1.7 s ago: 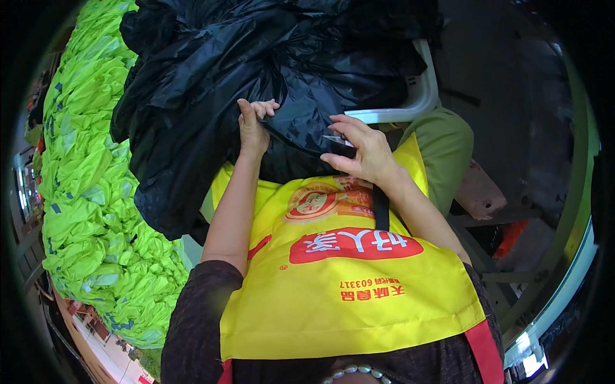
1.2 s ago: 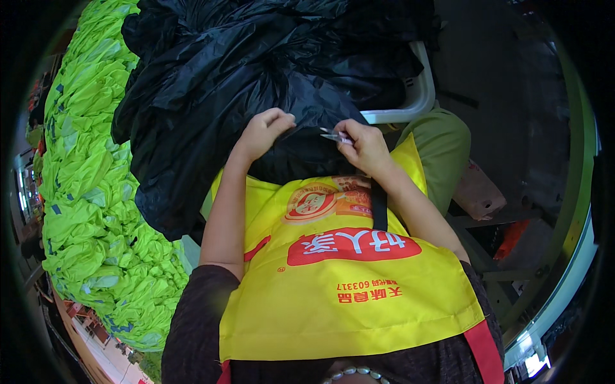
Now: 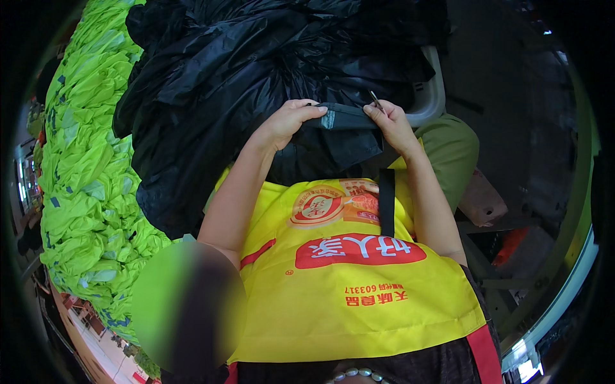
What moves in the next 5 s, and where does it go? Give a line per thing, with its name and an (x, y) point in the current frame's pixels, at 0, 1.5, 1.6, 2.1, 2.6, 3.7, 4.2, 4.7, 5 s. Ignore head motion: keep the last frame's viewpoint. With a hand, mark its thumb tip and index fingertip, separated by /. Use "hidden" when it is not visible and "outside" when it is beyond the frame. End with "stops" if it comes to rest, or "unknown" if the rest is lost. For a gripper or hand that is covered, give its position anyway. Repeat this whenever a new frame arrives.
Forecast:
metal thread snips: (378, 104) (426, 82) (427, 81) (332, 152) (351, 165) (376, 117) (357, 120) (366, 109) (387, 99)
black nylon garment: (277, 94) (297, 86) (297, 81) (274, 76) (263, 90) (279, 91) (278, 93) stops
left hand: (323, 108)/(327, 113) (343, 160)/(339, 156) (346, 146)/(347, 145) (298, 87)/(309, 88) (296, 104)/(298, 100) (319, 103)/(326, 110) (326, 112)/(334, 120) (334, 117)/(340, 123) (330, 116)/(335, 120)
right hand: (365, 111)/(366, 117) (415, 77)/(411, 76) (418, 73)/(415, 72) (330, 149)/(324, 143) (350, 161)/(342, 155) (360, 130)/(361, 131) (343, 131)/(344, 118) (347, 116)/(345, 117) (368, 107)/(359, 113)

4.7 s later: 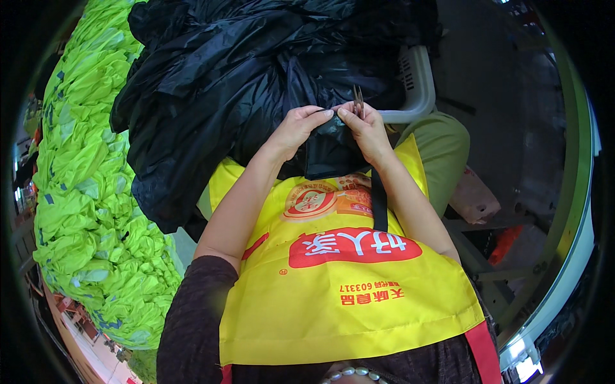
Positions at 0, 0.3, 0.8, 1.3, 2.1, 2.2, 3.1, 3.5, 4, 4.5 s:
metal thread snips: (358, 104) (378, 94) (345, 119) (338, 118) (376, 100) (390, 85) (391, 79) (338, 172) (357, 160) (383, 94)
black nylon garment: (274, 91) (272, 92) (271, 94) (271, 95) (280, 88) (279, 88) (281, 72) (282, 82) (289, 89) (285, 91)
left hand: (327, 111)/(333, 117) (323, 110)/(328, 115) (322, 111)/(327, 116) (320, 110)/(328, 117) (291, 193)/(285, 194) (292, 189)/(286, 190) (336, 131)/(333, 128) (304, 166)/(299, 166) (312, 139)/(316, 130) (319, 127)/(309, 115)
right hand: (340, 110)/(338, 112) (360, 101)/(352, 107) (351, 128)/(356, 117) (345, 127)/(349, 116) (369, 103)/(367, 105) (382, 90)/(379, 90) (384, 85)/(395, 85) (331, 175)/(340, 170) (352, 158)/(352, 149) (373, 100)/(372, 94)

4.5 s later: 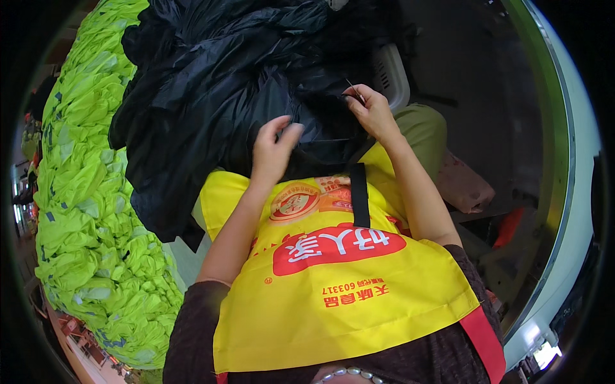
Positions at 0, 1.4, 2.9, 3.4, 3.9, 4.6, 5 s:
metal thread snips: (357, 93) (348, 149) (329, 179) (357, 117) (350, 153) (354, 120) (346, 121)
black nylon garment: (264, 101) (253, 106) stops
left hand: (298, 131)/(289, 121) (301, 128)/(307, 132) (300, 126)/(308, 130) (307, 136)/(313, 137) (302, 127)/(308, 131) stops
right hand: (348, 100)/(347, 95) (331, 151)/(331, 145) (331, 187)/(327, 161) (349, 122)/(352, 118) (341, 146)/(339, 138) (357, 129)/(360, 111) (349, 130)/(352, 114)

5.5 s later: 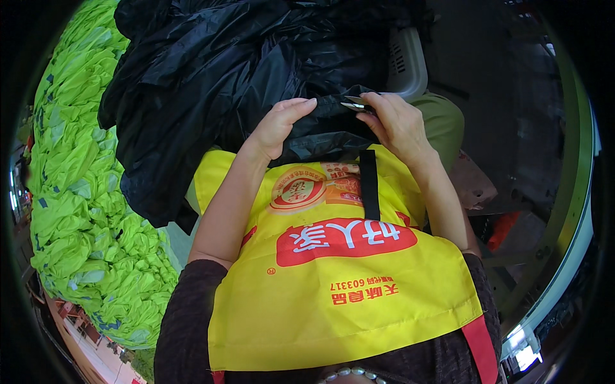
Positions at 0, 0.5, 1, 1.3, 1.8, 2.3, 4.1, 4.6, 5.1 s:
metal thread snips: (358, 105) (355, 106) (349, 108) (356, 138) (365, 104) (325, 100) hidden hidden (302, 175)
black nylon garment: (264, 82) (264, 82) (263, 82) (262, 83) (258, 81) (267, 72) (267, 55) (265, 55) (254, 69)
left hand: (313, 102)/(321, 107) (311, 101)/(318, 106) (307, 102)/(315, 105) (309, 103)/(318, 106) (315, 109)/(321, 111) (309, 164)/(306, 161) (297, 108)/(296, 97) (294, 126)/(290, 106) (297, 106)/(290, 85)
right hand: (363, 116)/(367, 98) (359, 117)/(363, 98) (353, 117)/(357, 104) (348, 145)/(352, 120) (350, 112)/(363, 117) (319, 105)/(311, 105) (382, 75)/(389, 78) (367, 111)/(371, 94) (318, 173)/(310, 157)

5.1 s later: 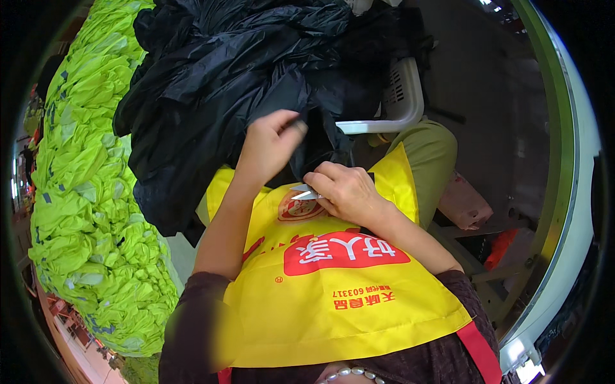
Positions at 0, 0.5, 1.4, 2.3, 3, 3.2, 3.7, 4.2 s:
metal thread snips: (307, 193) (346, 202) (374, 150) (373, 155) (354, 151) (360, 154) (388, 146) (329, 153)
black nylon garment: (267, 96) (255, 105) (266, 108) (273, 110) (266, 110) (267, 108) (264, 109) (259, 113)
left hand: (304, 131)/(298, 112) (255, 130)/(259, 119) (304, 147)/(302, 151) (324, 132)/(322, 138) (320, 158)/(283, 141) (323, 159)/(304, 143) (302, 151)/(302, 142) (304, 158)/(305, 147)
right hand: (321, 192)/(315, 177) (357, 206)/(364, 202) (363, 168)/(355, 152) (356, 170)/(363, 161) (348, 123)/(362, 135) (357, 129)/(364, 141) (371, 151)/(379, 130) (323, 156)/(320, 141)

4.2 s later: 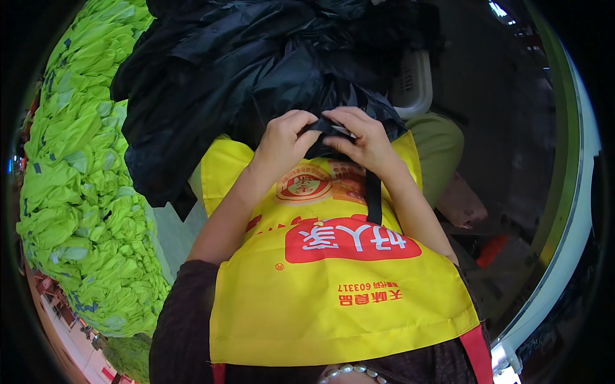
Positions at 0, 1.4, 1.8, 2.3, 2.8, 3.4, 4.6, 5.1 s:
metal thread snips: (342, 131) (381, 114) (399, 139) (349, 156) (377, 118) (375, 95) (384, 109) (360, 123)
black nylon garment: (274, 80) (277, 81) (278, 82) (280, 79) (279, 80) (279, 75) (282, 76) (287, 66)
left hand: (315, 132)/(317, 121) (321, 126)/(322, 127) (318, 118)/(325, 118) (323, 123)/(329, 124) (322, 124)/(327, 124) (345, 133)/(330, 119) (354, 132)/(348, 124) (319, 96)/(316, 109)
right hand: (335, 133)/(335, 116) (363, 122)/(363, 118) (395, 142)/(377, 139) (355, 136)/(337, 154) (371, 126)/(378, 109) (361, 99)/(362, 97) (374, 113)/(372, 120) (344, 127)/(344, 133)

